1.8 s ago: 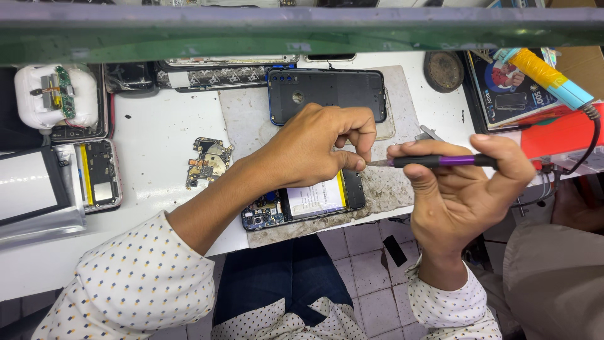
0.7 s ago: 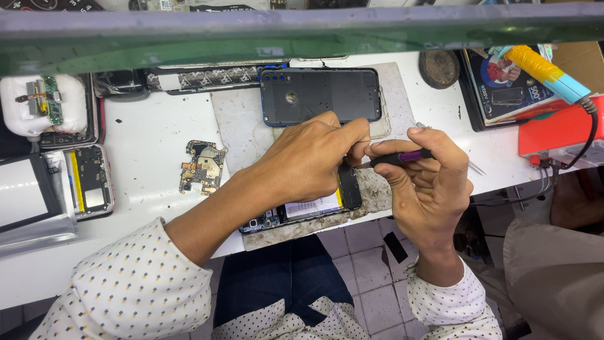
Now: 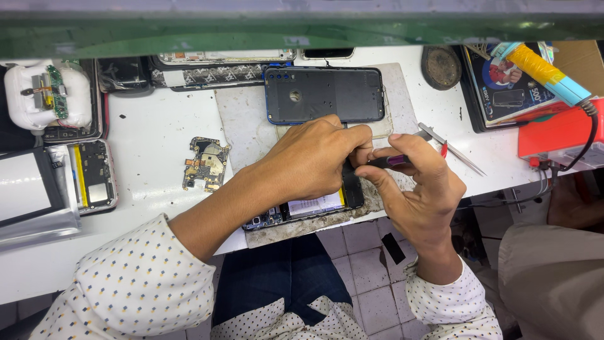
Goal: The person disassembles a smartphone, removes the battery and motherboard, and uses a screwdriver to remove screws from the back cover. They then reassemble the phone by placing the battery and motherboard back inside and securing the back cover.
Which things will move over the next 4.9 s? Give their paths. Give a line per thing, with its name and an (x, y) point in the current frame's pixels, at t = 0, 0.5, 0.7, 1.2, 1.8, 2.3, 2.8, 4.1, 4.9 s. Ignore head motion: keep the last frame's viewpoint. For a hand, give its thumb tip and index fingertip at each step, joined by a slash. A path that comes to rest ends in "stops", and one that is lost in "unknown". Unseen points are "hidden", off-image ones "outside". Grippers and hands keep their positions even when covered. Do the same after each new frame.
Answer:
purple and black screwdriver: (389, 161) (399, 155) (394, 151) (394, 149) (400, 152) (445, 162) (450, 163) (422, 173) (400, 172)
left hand: (360, 178)/(357, 158) (325, 101)/(325, 96) (321, 104)/(330, 95) (347, 86)/(349, 84) (358, 117)/(361, 102) (360, 144)/(373, 127) (364, 147)/(381, 129) (357, 177)/(364, 149) (341, 138)/(360, 130)
right hand: (359, 171)/(399, 138) (385, 149)/(406, 120) (390, 152)/(401, 124) (389, 151)/(399, 125) (367, 150)/(392, 122) (428, 155)/(491, 149) (433, 154)/(499, 150) (405, 171)/(455, 149) (384, 184)/(412, 145)

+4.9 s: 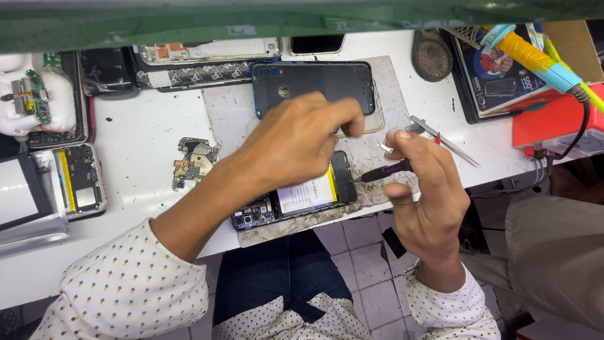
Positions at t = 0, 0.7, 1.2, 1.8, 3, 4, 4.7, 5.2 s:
purple and black screwdriver: (389, 170) (387, 167) (380, 164) (386, 168) (406, 174) (396, 195) (387, 183) (387, 183)
left hand: (331, 138)/(350, 129) (308, 100)/(312, 95) (334, 94)/(326, 74) (351, 125)/(350, 108) (348, 170)/(349, 157) (314, 99)/(321, 88) (315, 99)/(308, 94) (331, 122)/(329, 108)
right hand: (374, 183)/(400, 142) (382, 167)/(396, 134) (371, 173)/(385, 139) (372, 167)/(384, 145) (389, 171)/(436, 147) (388, 190)/(411, 165) (382, 184)/(396, 154) (379, 186)/(394, 160)

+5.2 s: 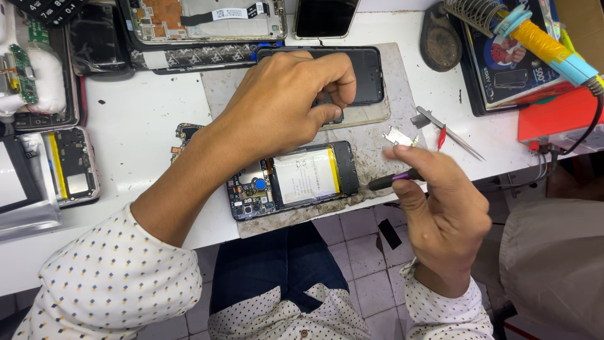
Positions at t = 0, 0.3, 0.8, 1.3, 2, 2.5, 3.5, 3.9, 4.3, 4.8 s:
purple and black screwdriver: (396, 178) (400, 182) (435, 168) (422, 173) (397, 187) (384, 186) hidden hidden hidden hidden
dark blue phone back cover: (323, 76) (323, 76) (323, 76) (323, 76) (323, 76) (323, 75) (337, 61) (335, 64) (337, 64) (350, 63)
left hand: (338, 111)/(337, 96) (347, 126)/(348, 123) (351, 155)/(357, 140) (357, 160)/(357, 142) (330, 185)/(349, 181) (302, 79)/(307, 75) (304, 83)/(327, 71) (303, 86)/(325, 82) (310, 86)/(323, 78) (339, 61)/(337, 57)
right hand: (387, 180)/(405, 153) (392, 181)/(419, 155) (438, 168)/(481, 161) (428, 172)/(467, 160) (389, 182)/(406, 160) (379, 193)/(398, 162) (375, 191)/(385, 160) (373, 199)/(395, 169) (376, 193)/(378, 172) (383, 192)/(394, 171)

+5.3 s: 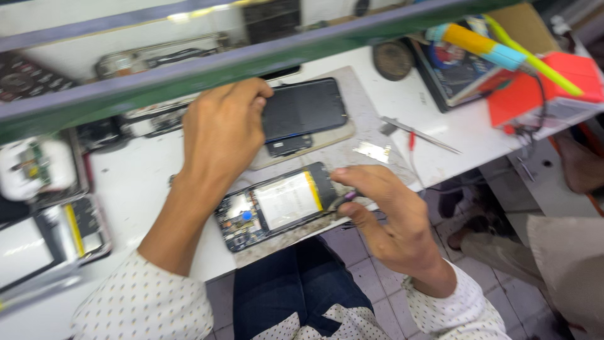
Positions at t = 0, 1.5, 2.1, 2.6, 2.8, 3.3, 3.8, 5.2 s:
purple and black screwdriver: (347, 197) (377, 123) (370, 140) (341, 138) (337, 138) (335, 140) (313, 132) (355, 130)
dark blue phone back cover: (291, 110) (285, 108) (285, 108) (285, 108) (285, 108) (285, 108) (285, 108) (289, 98)
yellowed transparent phone case: (300, 140) hidden hidden hidden hidden hidden hidden (294, 126)
left hand: (262, 97)/(267, 90) (311, 145)/(307, 137) (317, 156)/(310, 149) (281, 164)/(325, 134) (283, 163)/(324, 134) (280, 165)/(324, 133) (333, 156)/(317, 132) (276, 129)/(268, 127)
right hand: (327, 212)/(341, 186) (385, 115)/(413, 107) (372, 145)/(401, 113) (337, 138)/(341, 98) (335, 140)/(336, 101) (325, 144)/(333, 99) (317, 135)/(313, 92) (348, 109)/(350, 92)

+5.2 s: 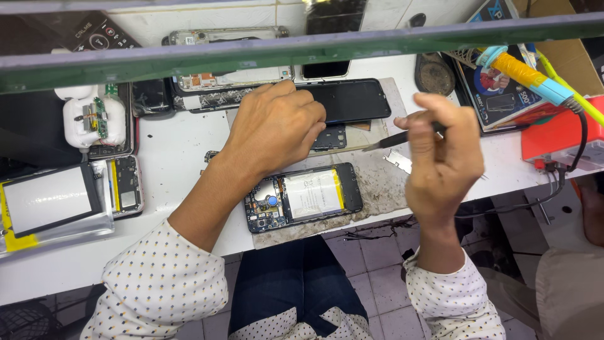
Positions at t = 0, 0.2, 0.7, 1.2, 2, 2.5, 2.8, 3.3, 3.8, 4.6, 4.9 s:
purple and black screwdriver: (404, 137) (397, 144) (380, 161) (366, 175) hidden hidden hidden hidden (411, 140) (418, 153) (420, 157)
dark blue phone back cover: (334, 101) (342, 92) (341, 83) (313, 115) (316, 113) (316, 113) (316, 113) (316, 113) (316, 113) (358, 126) (397, 126)
small black motherboard cover plate: (327, 137) (327, 137) (326, 139) (323, 167) (254, 208) (254, 211) (254, 210) (256, 207) (269, 204) stops
yellowed transparent phone case: (338, 127) (341, 118) (333, 117) (319, 132) stops
left hand: (320, 127)/(312, 124) (325, 117)/(318, 112) (325, 110)/(320, 105) (307, 126)/(304, 120) (241, 228)/(221, 196) (243, 227)/(223, 192) (245, 229)/(226, 191) (245, 228)/(234, 191) (259, 232)/(253, 191) (276, 219)/(285, 192) (265, 232)/(269, 194)
right hand: (402, 116)/(406, 101) (364, 132)/(367, 115) (339, 142)/(346, 120) (334, 187)/(337, 139) (272, 209)/(267, 178) (267, 221)/(261, 182) (263, 232)/(259, 182) (265, 228)/(262, 184) (417, 131)/(414, 116) (396, 156)/(396, 151) (421, 161)/(426, 150)

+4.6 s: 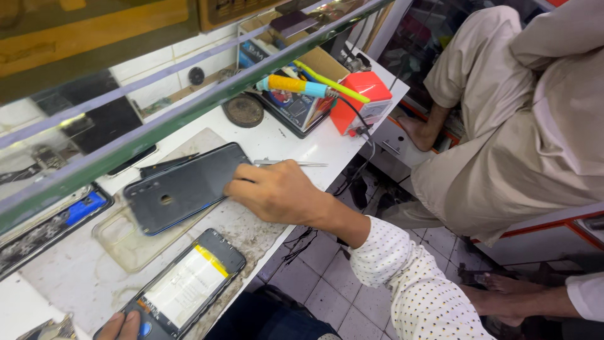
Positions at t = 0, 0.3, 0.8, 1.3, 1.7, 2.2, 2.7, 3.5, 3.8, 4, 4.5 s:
purple and black screwdriver: (250, 185) (257, 184) (254, 141) (259, 155) (187, 276) (161, 310) (125, 337) (108, 279) (87, 280) (98, 270) (128, 239)
dark blue phone back cover: (189, 188) (219, 172) (205, 179) stops
left hand: (175, 314)/(168, 282) outside/(137, 306) outside/(137, 306) outside/(118, 315) outside outside outside outside/(129, 323) outside/(136, 318) outside/(142, 317) outside/(149, 315)
right hand: (237, 195)/(233, 192) (260, 186)/(257, 177) (263, 133)/(262, 117) (271, 143)/(276, 131) (189, 257)/(202, 236) (165, 306)/(165, 260) (132, 326)/(116, 293) (104, 279)/(86, 238) (85, 291)/(53, 257) (102, 275)/(68, 245) (121, 257)/(113, 209)

